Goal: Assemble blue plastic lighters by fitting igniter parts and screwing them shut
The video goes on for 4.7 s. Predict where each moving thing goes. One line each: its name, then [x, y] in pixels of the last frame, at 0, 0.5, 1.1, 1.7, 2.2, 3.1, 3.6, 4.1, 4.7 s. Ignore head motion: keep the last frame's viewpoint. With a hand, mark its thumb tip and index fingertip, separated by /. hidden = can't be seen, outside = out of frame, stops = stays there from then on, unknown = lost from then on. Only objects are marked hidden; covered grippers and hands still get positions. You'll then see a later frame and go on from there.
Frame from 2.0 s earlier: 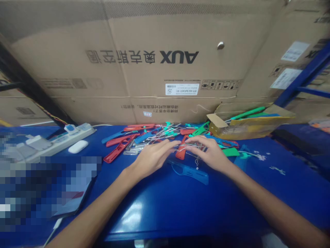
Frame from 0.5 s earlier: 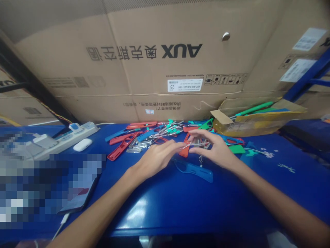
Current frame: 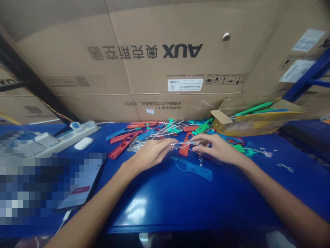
blue plastic lighter shell: [194, 169] [194, 169] [194, 169] [186, 159] [184, 160] [183, 161] [181, 161] stops
metal nozzle tube with white igniter wires: [178, 144] [175, 144] [176, 158] [173, 157] [170, 158] [169, 159] [167, 159] stops
left hand: [173, 148]/[178, 143] [171, 148]/[176, 144] [173, 158]/[177, 160] [171, 161]/[172, 162] [168, 161]/[171, 161] [168, 160]/[170, 162] [166, 161]/[166, 162] [164, 158]/[162, 161] [160, 158]/[164, 161]
right hand: [191, 149]/[189, 145] [193, 148]/[196, 149] [193, 166]/[197, 167] [190, 158]/[194, 158] [187, 159]/[192, 159] [186, 160]/[190, 160] [184, 162]/[188, 162] [183, 161]/[187, 161] [183, 160]/[186, 159]

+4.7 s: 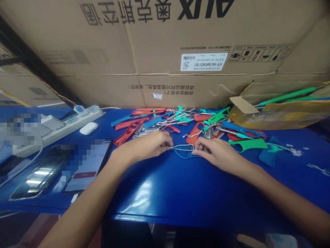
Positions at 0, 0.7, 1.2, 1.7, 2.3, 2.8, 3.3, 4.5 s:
left hand: [168, 148]/[172, 151] [170, 148]/[173, 151] [170, 149]/[173, 151] [170, 149]/[172, 151] [170, 149]/[173, 151] [171, 150]/[173, 151] [171, 150]/[173, 151] [173, 152]/[175, 154]
right hand: [193, 151]/[197, 151] [193, 151]/[196, 151] [196, 154]/[196, 156] [200, 156]/[200, 159] [191, 153]/[189, 144] [189, 151]/[189, 148] [187, 149]/[187, 148] [189, 149]/[189, 151]

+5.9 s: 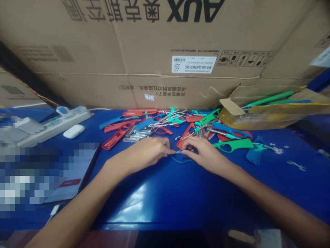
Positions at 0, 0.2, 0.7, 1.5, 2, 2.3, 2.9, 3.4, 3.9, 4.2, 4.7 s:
left hand: [168, 153]/[175, 157] [168, 155]/[176, 157] [169, 156]/[178, 151] [175, 154]/[175, 155] [176, 156]/[174, 152] [178, 153]/[176, 152] [176, 154]/[175, 154] [175, 155]/[174, 154] [174, 152]/[174, 153] [174, 156]/[173, 156] [175, 156]/[174, 157]
right hand: [183, 152]/[184, 153] [182, 151]/[183, 150] [185, 151]/[183, 148] [182, 148]/[182, 150] [180, 145]/[180, 145] [182, 147]/[181, 148] [191, 162]/[187, 157] [189, 159]/[181, 155] stops

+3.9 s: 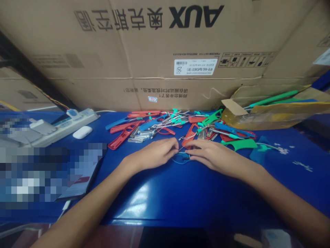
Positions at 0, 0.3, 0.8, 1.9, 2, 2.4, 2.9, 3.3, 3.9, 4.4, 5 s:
metal nozzle tube with white igniter wires: [179, 152] [179, 153] [180, 154] [178, 154] [177, 153] [178, 154] [178, 153] [173, 155] stops
left hand: [177, 152]/[177, 153] [176, 156]/[176, 155] [178, 155]/[177, 156] [175, 152]/[178, 153] [176, 152]/[179, 154] [175, 154]/[179, 154] [175, 154]/[181, 156] [176, 153]/[180, 154] [174, 153]/[179, 154] [173, 154]/[180, 147] [174, 154]/[179, 146]

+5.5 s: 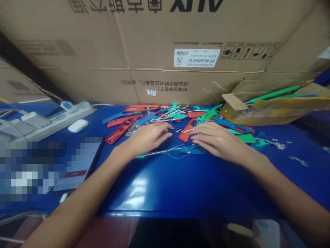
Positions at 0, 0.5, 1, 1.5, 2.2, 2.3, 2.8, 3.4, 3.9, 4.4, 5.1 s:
green plastic trigger: hidden hidden hidden hidden [195, 132] [190, 134] [182, 137] [178, 153] [175, 152] [177, 153] [180, 149]
left hand: [171, 135]/[173, 130] [166, 126]/[165, 121] [175, 113]/[176, 114] [180, 107]/[179, 110] [190, 132]/[193, 133] [185, 134]/[187, 132] [177, 138]/[176, 139] [174, 151]/[172, 152] [168, 151]/[166, 153] [174, 154]/[168, 152] [176, 150]/[170, 148]
right hand: [195, 143]/[189, 142] [199, 132]/[193, 121] [198, 133]/[193, 122] [197, 132]/[192, 117] [191, 136]/[187, 129] [189, 136]/[186, 129] [190, 146]/[185, 133] [194, 155]/[190, 157] [193, 152]/[190, 157] [190, 155]/[191, 157] [188, 154]/[189, 155]

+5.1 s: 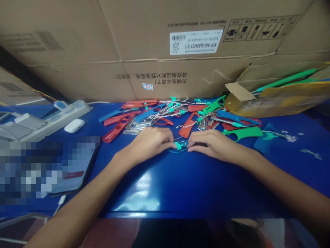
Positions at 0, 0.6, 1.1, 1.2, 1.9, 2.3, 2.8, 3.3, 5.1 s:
metal nozzle tube with white igniter wires: [159, 152] [159, 152] [159, 152] [159, 152] [159, 152] [165, 144] stops
small clear lighter gas tank: hidden hidden hidden hidden hidden hidden hidden [214, 116] [179, 132]
left hand: [176, 146]/[170, 144] [176, 146]/[171, 145] [173, 143]/[175, 145] [173, 142]/[175, 145] [169, 137]/[166, 137] [165, 144]/[162, 143] [166, 143]/[165, 145] [162, 142]/[163, 135] [176, 133]/[179, 131]
right hand: [189, 151]/[190, 152] [189, 151]/[190, 151] [189, 151]/[190, 151] [189, 151]/[190, 151] [188, 154]/[184, 145] [185, 158]/[179, 147] [184, 156]/[179, 149] [219, 115]/[215, 117] [262, 121]/[271, 130]

